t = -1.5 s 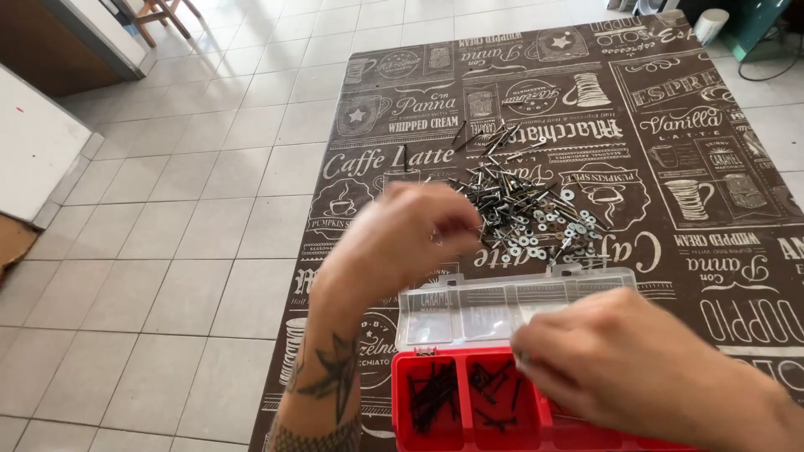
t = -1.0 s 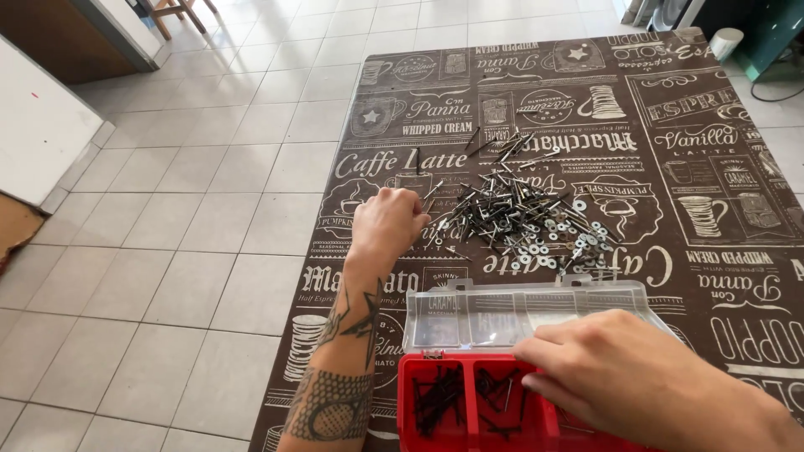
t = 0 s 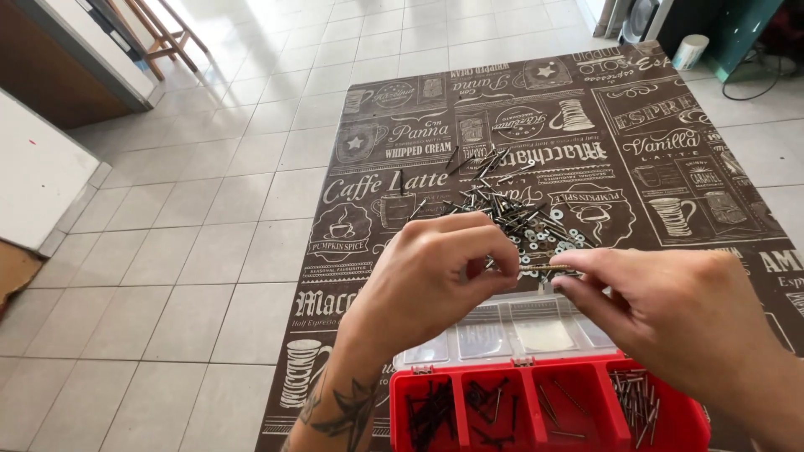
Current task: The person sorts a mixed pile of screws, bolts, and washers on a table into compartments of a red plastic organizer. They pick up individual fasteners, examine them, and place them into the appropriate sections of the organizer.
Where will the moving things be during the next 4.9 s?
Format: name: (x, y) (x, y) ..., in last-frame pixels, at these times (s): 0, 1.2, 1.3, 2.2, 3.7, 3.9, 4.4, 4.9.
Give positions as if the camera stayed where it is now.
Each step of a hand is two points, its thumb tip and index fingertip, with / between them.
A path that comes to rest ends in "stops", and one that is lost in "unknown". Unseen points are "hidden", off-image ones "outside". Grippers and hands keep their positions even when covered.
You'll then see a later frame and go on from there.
short dark screw: hidden hidden hidden (515, 234) (495, 372) hidden hidden hidden
left hand: (518, 277)/(511, 277) (438, 222)/(443, 209) (443, 229)/(449, 218) (506, 233)/(508, 227) (488, 381)/(490, 373) (492, 380)/(490, 372) (412, 255)/(412, 254) (436, 269)/(436, 265)
right hand: (563, 289)/(559, 262) (568, 394)/(601, 386) (562, 390)/(597, 381) (565, 304)/(563, 272) (504, 379)/(497, 359) (503, 380)/(494, 359) (491, 409)/(484, 392) (522, 358)/(509, 335)

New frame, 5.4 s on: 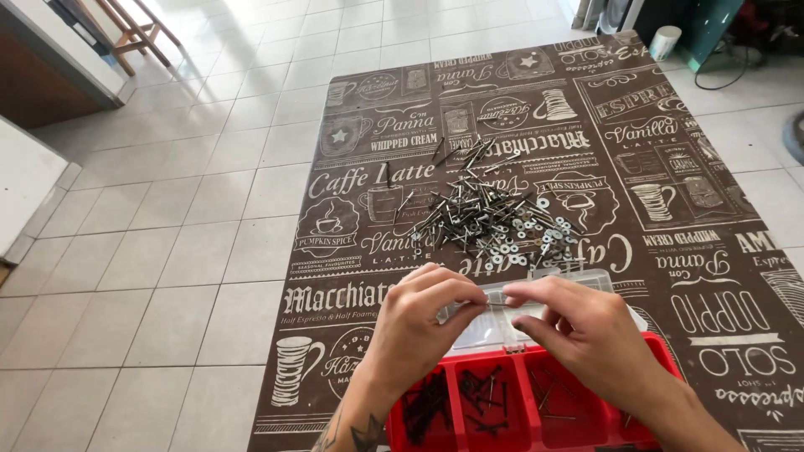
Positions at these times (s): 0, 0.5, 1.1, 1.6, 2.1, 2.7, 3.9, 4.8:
silver nail: (498, 303) (555, 301) hidden hidden hidden hidden hidden hidden
left hand: (488, 306)/(484, 299) (470, 304)/(466, 297) (389, 243)/(391, 231) (407, 253)/(404, 253) (452, 272)/(449, 277) (494, 307)/(482, 316) (468, 290)/(454, 300) (427, 241)/(458, 227)
right hand: (516, 325)/(504, 293) (563, 299)/(554, 303) (624, 357)/(615, 358) (567, 314)/(646, 338) (567, 298)/(554, 278) (533, 322)/(524, 304) (618, 343)/(610, 354) (605, 294)/(597, 292)

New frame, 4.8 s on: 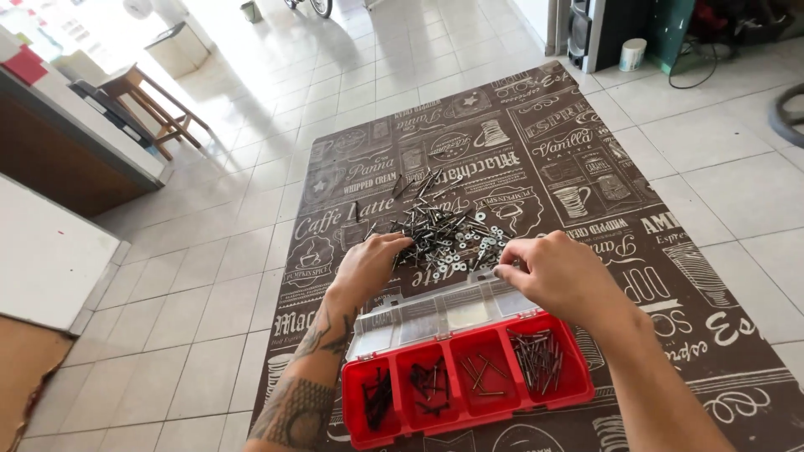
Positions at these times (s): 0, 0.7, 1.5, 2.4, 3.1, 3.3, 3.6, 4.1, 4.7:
short black screw: hidden hidden (422, 311) (410, 337) hidden hidden hidden hidden hidden
left hand: (381, 261)/(408, 247) (418, 262)/(421, 251) (416, 315)/(418, 311) (410, 342)/(414, 337) (383, 281)/(389, 273) (387, 269)/(393, 256) (422, 237)/(414, 233) (414, 240)/(415, 239) (400, 301)/(399, 297)
right hand: (504, 281)/(505, 282) (501, 287)/(499, 289) (433, 315)/(432, 311) (438, 322)/(439, 319) (489, 264)/(485, 241) (492, 257)/(491, 232) (490, 263)/(486, 234) (482, 277)/(478, 256) (447, 300)/(446, 286)

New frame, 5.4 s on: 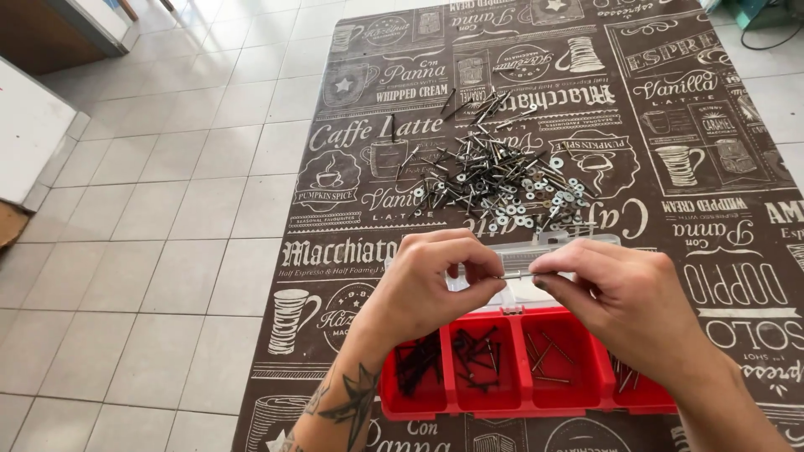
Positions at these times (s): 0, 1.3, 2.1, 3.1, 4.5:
silver nail: (516, 276) (615, 326) hidden hidden hidden
left hand: (500, 279)/(498, 279) (444, 225)/(440, 230) (427, 185)/(425, 181) (469, 149)/(475, 163) (496, 274)/(496, 271)
right hand: (537, 283)/(531, 273) (627, 338)/(613, 336) (613, 261)/(685, 305) (611, 259)/(625, 274) (537, 277)/(526, 257)

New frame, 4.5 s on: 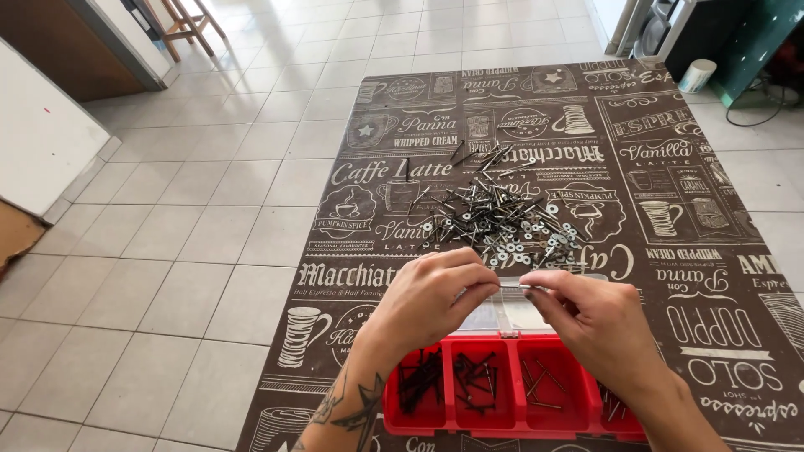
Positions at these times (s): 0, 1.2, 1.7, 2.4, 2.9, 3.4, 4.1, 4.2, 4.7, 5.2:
silver nail: (510, 285) (544, 324) hidden hidden hidden hidden hidden hidden hidden hidden
long black screw: hidden hidden hidden hidden (513, 281) (511, 288) (425, 389) hidden hidden hidden
left hand: (496, 288)/(496, 287) (529, 331)/(514, 321) (420, 233)/(431, 213) (412, 239)/(407, 243) (496, 291)/(489, 276) (484, 291)/(483, 277) (442, 245)/(440, 250) (439, 245)/(437, 247) (436, 250)/(442, 231) (389, 243)/(402, 234)
right hand: (532, 297)/(523, 280) (561, 321)/(551, 320) (610, 350)/(597, 348) (585, 320)/(575, 313) (536, 304)/(530, 275) (536, 297)/(532, 286) (461, 378)/(444, 349) (461, 375)/(444, 346) (466, 374)/(451, 352) (489, 353)/(475, 325)

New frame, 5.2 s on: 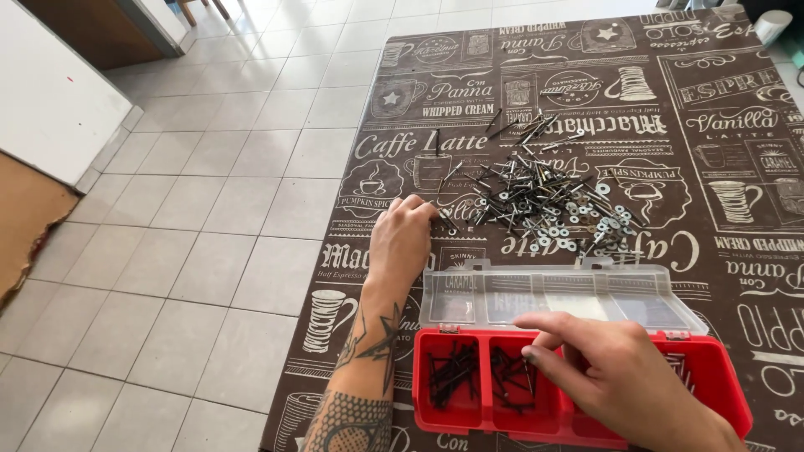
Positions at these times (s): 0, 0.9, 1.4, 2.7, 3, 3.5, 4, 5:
long black screw: (446, 220) (504, 260) (558, 297) (540, 311) (519, 351) hidden hidden hidden
left hand: (419, 224)/(433, 215) (462, 223)/(462, 219) (533, 316)/(536, 308) (529, 324)/(527, 316) (499, 270)/(491, 277) (451, 205)/(449, 215) (439, 221)/(436, 218) (540, 293)/(536, 285)
right hand: (534, 354)/(519, 322) (561, 330)/(548, 295) (574, 307)/(566, 280) (568, 315)/(556, 314) (548, 349)/(540, 344) (496, 375)/(475, 353) (529, 343)/(522, 321) (575, 304)/(570, 276)

